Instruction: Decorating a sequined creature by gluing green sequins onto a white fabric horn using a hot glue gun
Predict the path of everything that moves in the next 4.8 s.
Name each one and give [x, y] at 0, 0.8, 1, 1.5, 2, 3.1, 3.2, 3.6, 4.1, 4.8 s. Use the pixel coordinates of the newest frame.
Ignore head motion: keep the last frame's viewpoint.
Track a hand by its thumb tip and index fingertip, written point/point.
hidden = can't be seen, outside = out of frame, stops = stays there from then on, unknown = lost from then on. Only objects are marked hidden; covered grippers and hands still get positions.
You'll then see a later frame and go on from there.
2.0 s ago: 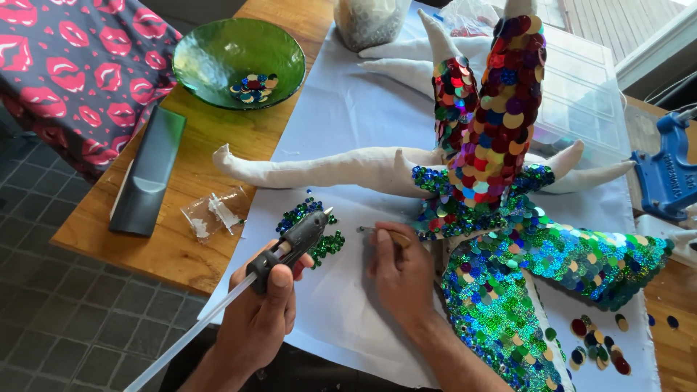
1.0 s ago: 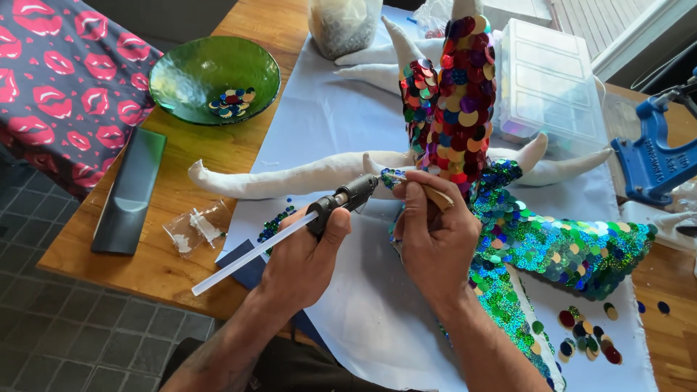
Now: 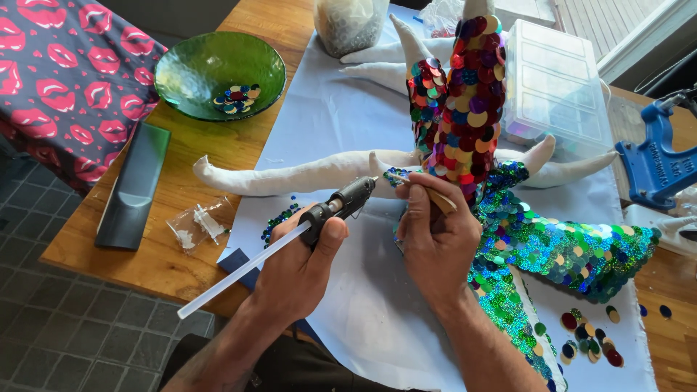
black hot glue gun: [335, 207] [263, 266] [255, 279] [258, 276] [335, 238] [347, 208] [346, 209] [336, 213] [308, 238] [256, 280]
wooden-handled pick tool: [432, 194] [377, 256] [356, 246] [346, 239] [428, 247] [423, 216] [423, 216] [416, 211] [417, 249] [347, 235]
left hand: [330, 211]/[338, 242] [257, 287]/[292, 282] [248, 298]/[280, 292] [255, 295]/[284, 294] [334, 252]/[345, 263] [338, 214]/[352, 239] [339, 216]/[354, 239] [328, 223]/[347, 240] [306, 258]/[327, 260] [247, 305]/[283, 291]
right hand: [418, 191]/[412, 175] [361, 259]/[355, 250] [344, 248]/[334, 246] [334, 242]/[328, 236] [413, 243]/[413, 231] [414, 213]/[413, 198] [413, 213]/[412, 197] [409, 208]/[406, 192] [402, 241]/[400, 231] [335, 236]/[331, 228]

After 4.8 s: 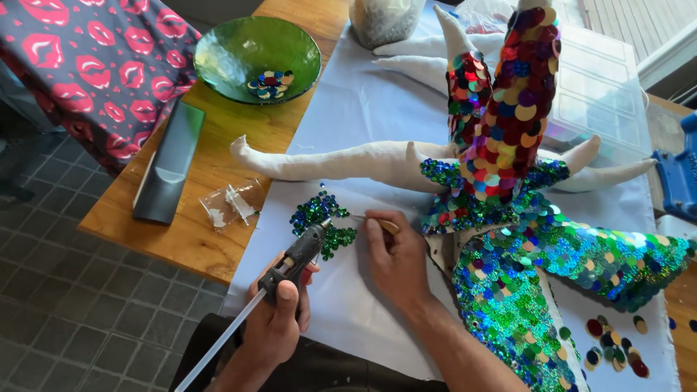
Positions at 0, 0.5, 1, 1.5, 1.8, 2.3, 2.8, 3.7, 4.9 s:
black hot glue gun: [293, 259] [291, 259] [344, 245] [390, 205] [388, 202] [388, 200] [381, 202] [376, 210] [365, 218]
wooden-handled pick tool: [380, 222] [361, 222] [441, 256] [467, 225] [461, 223] [457, 219] [454, 216] [451, 231] [453, 224]
left hand: [287, 282]/[317, 272] [289, 279]/[319, 272] [341, 264]/[361, 265] [380, 215]/[398, 234] [378, 212]/[396, 234] [376, 208]/[392, 234] [370, 215]/[389, 233] [361, 220]/[391, 242] [353, 228]/[374, 254]
right hand: [368, 223]/[364, 215] [348, 224]/[344, 215] [430, 246]/[428, 239] [459, 220]/[460, 205] [453, 219]/[455, 203] [449, 215]/[451, 200] [445, 210]/[448, 195] [442, 223]/[443, 209] [445, 219]/[444, 204]

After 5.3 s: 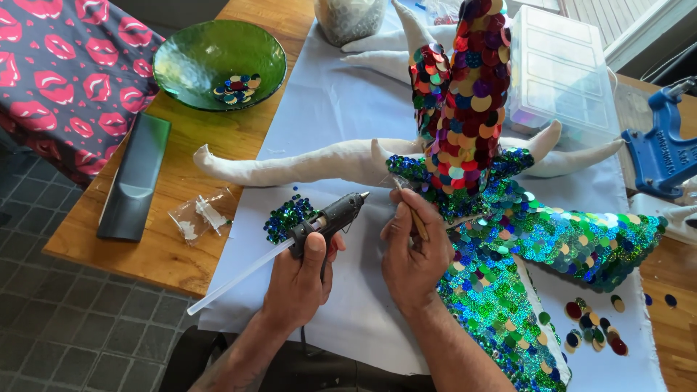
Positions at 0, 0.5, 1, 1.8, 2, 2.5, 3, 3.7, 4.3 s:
black hot glue gun: [327, 221] [322, 223] [322, 225] [305, 237] [287, 256] [239, 297] [282, 293] [237, 268] [237, 268]
wooden-handled pick tool: [413, 213] [414, 216] [412, 215] [400, 257] [393, 290] hidden hidden [318, 243] [340, 221]
left hand: [314, 234]/[340, 254] [309, 236]/[337, 256] [308, 238]/[338, 257] [297, 249]/[328, 258] [278, 279]/[313, 269] [235, 347]/[275, 292] [292, 322]/[302, 302] [244, 288]/[266, 277] [243, 288]/[266, 276]
right hand: [404, 209]/[404, 194] [405, 214]/[405, 197] [402, 210]/[405, 194] [386, 244]/[380, 239] [377, 283]/[371, 280] outside outside [302, 249]/[296, 247] [330, 217]/[323, 219]

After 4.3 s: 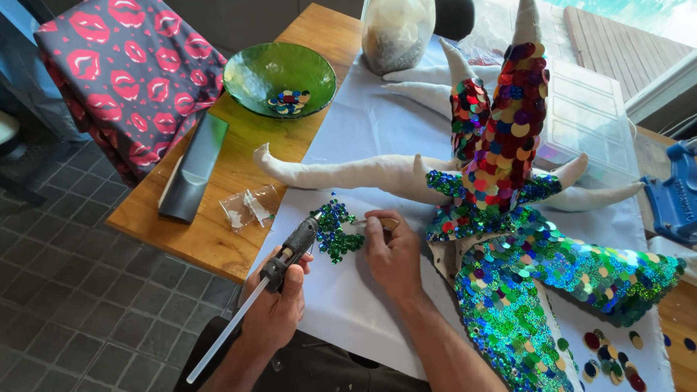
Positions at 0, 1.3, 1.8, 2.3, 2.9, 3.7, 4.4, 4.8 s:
black hot glue gun: [290, 249] [380, 248] [418, 220] [415, 217] [415, 217] [399, 223] [369, 234] [298, 245]
wooden-handled pick tool: [379, 222] [464, 271] [479, 261] [473, 255] [465, 242] [463, 240] [458, 258] [395, 223]
left hand: [296, 266]/[311, 262] [387, 264]/[389, 268] [418, 229]/[414, 247] [417, 226]/[412, 246] [418, 225]/[413, 246] [396, 228]/[402, 246] [371, 250]/[382, 260] [298, 264]/[322, 253]
right hand: [371, 217]/[363, 220] [453, 253]/[456, 249] [472, 246]/[480, 242] [467, 245]/[475, 238] [457, 231]/[465, 221] [456, 229]/[462, 219] [448, 240]/[452, 235] [383, 221]/[375, 220]

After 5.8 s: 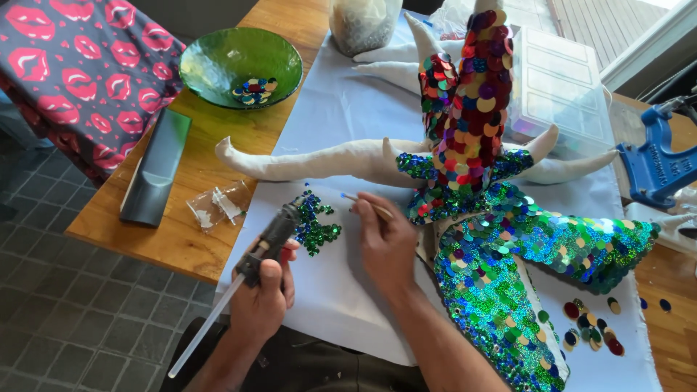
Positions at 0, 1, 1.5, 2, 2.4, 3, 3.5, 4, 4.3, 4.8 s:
black hot glue gun: [267, 243] [383, 203] [379, 203] [372, 205] [365, 211] [354, 214] [271, 241] [268, 241] [271, 239] [349, 224]
wooden-handled pick tool: [375, 208] [434, 225] [431, 224] [428, 220] [429, 222] [422, 229] [371, 221] [353, 206] [352, 205] [438, 233]
left hand: [271, 261]/[298, 249] [385, 214]/[388, 227] [381, 213]/[381, 231] [373, 214]/[380, 227] [365, 220]/[375, 232] [357, 233]/[368, 240] [279, 256]/[299, 248] [272, 258]/[294, 250] [272, 257]/[295, 250] [354, 237]/[361, 241]
right hand: [362, 207]/[359, 196] [427, 213]/[433, 207] [423, 212]/[430, 206] [421, 207]/[428, 201] [422, 209]/[430, 202] [413, 217]/[420, 214] [358, 219]/[352, 214] [342, 204]/[339, 203] [342, 202]/[338, 203] [428, 224]/[426, 216]

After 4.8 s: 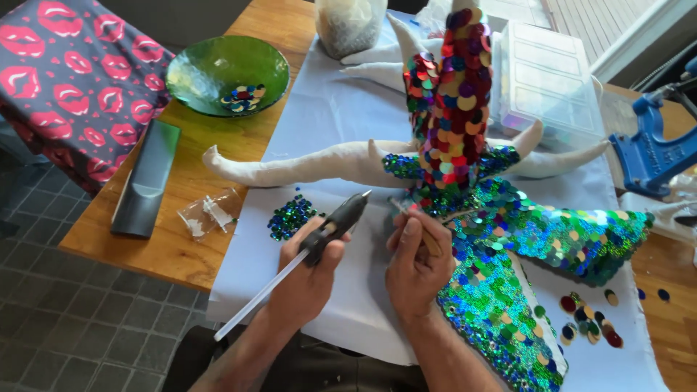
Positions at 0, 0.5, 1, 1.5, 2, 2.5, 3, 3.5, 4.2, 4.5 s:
black hot glue gun: [332, 226] [361, 204] [360, 202] [352, 203] [345, 209] [327, 219] [246, 242] stops
wooden-handled pick tool: [423, 232] [430, 222] [423, 219] [413, 213] [412, 216] [407, 226] [360, 219] [328, 218] [342, 222] [328, 223]
left hand: [336, 239]/[346, 243] [363, 213]/[370, 226] [361, 211]/[361, 230] [354, 212]/[359, 230] [345, 216]/[356, 231] [328, 235]/[342, 244] [248, 258]/[273, 252] stops
right hand: [412, 223]/[410, 215] [419, 211]/[423, 200] [412, 210]/[417, 198] [405, 206]/[408, 192] [404, 208]/[409, 193] [399, 216]/[401, 204] [342, 216]/[340, 216] [313, 220]/[310, 216] [328, 224]/[324, 218] [313, 224]/[310, 219]

